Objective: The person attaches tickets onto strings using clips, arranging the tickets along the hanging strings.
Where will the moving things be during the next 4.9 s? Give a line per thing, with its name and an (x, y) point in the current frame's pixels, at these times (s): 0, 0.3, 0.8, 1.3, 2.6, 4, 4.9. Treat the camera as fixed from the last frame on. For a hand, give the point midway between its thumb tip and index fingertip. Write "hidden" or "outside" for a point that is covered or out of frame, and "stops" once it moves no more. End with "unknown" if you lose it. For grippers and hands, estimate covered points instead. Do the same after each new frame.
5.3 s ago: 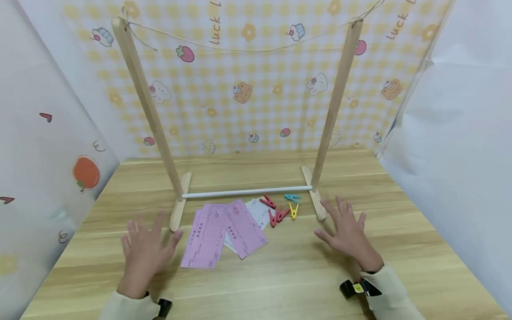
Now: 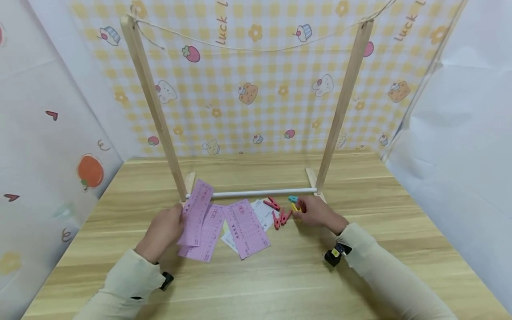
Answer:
pink paper ticket: (196, 213) (196, 208) (199, 202) (200, 193) (189, 179) (193, 140) (204, 136)
yellow clothespin: (295, 208) (295, 204) (294, 198) (294, 191) (287, 172) (279, 153) (271, 139)
left hand: (179, 219) (179, 214) (181, 206) (182, 199) (176, 178) (166, 150) (175, 131)
right hand: (294, 214) (294, 211) (294, 205) (292, 197) (287, 178) (277, 159) (270, 144)

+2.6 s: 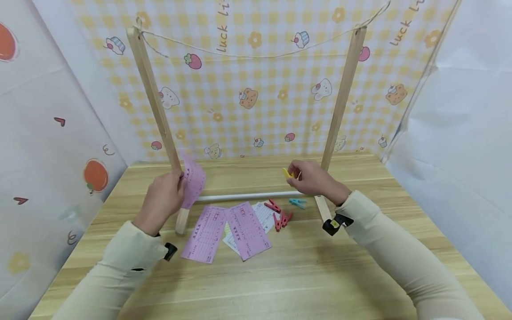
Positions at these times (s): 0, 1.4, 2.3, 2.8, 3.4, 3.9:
pink paper ticket: (192, 181) (196, 143) (206, 139) (208, 127) (209, 113) (208, 101)
yellow clothespin: (287, 173) (279, 155) (271, 141) (265, 134) (260, 122) (257, 110)
left hand: (179, 180) (170, 153) (178, 135) (181, 128) (184, 118) (183, 109)
right hand: (287, 179) (277, 161) (269, 146) (265, 136) (259, 127) (256, 115)

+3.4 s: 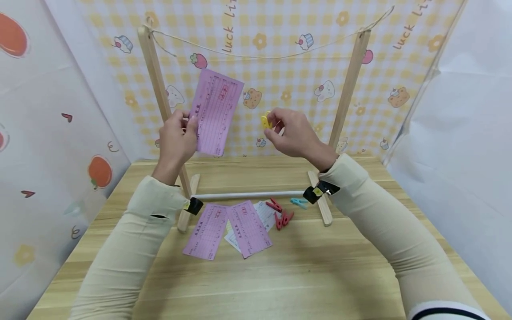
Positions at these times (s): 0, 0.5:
pink paper ticket: (214, 112) (214, 100)
yellow clothespin: (265, 122) (262, 110)
right hand: (264, 126) (261, 115)

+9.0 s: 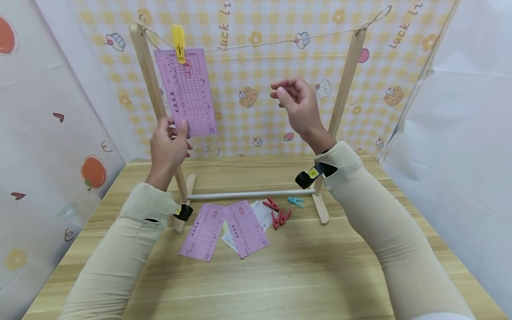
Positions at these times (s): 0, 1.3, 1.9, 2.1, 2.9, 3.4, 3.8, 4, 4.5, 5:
left hand: (179, 121) (190, 168) (197, 191) (197, 196) (202, 215) (204, 224) stops
right hand: (274, 86) (292, 155) (288, 184) (285, 191) (284, 209) (281, 211) (282, 213) (282, 213) (282, 215) (277, 213)

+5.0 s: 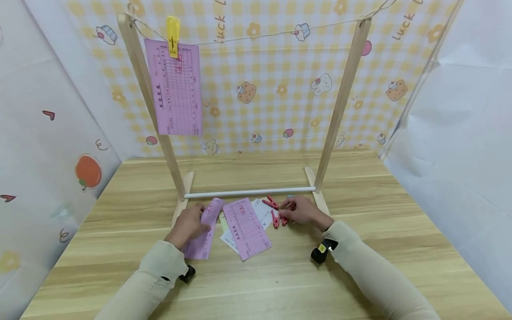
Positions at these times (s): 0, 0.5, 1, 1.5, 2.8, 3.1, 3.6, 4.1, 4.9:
pink paper ticket: (204, 231) (203, 227) (204, 230) (204, 224) (204, 211) (205, 207) (211, 201) (219, 193) (226, 179)
red clothespin: (285, 219) (284, 217) (287, 220) (286, 217) (281, 208) (281, 204) (278, 192) (276, 185) (270, 168)
left hand: (203, 221) (202, 217) (194, 221) (195, 216) (195, 204) (196, 201) (203, 196) (210, 187) (215, 176)
right hand: (278, 213) (281, 211) (281, 213) (280, 210) (275, 197) (274, 195) (273, 186) (272, 180) (271, 170)

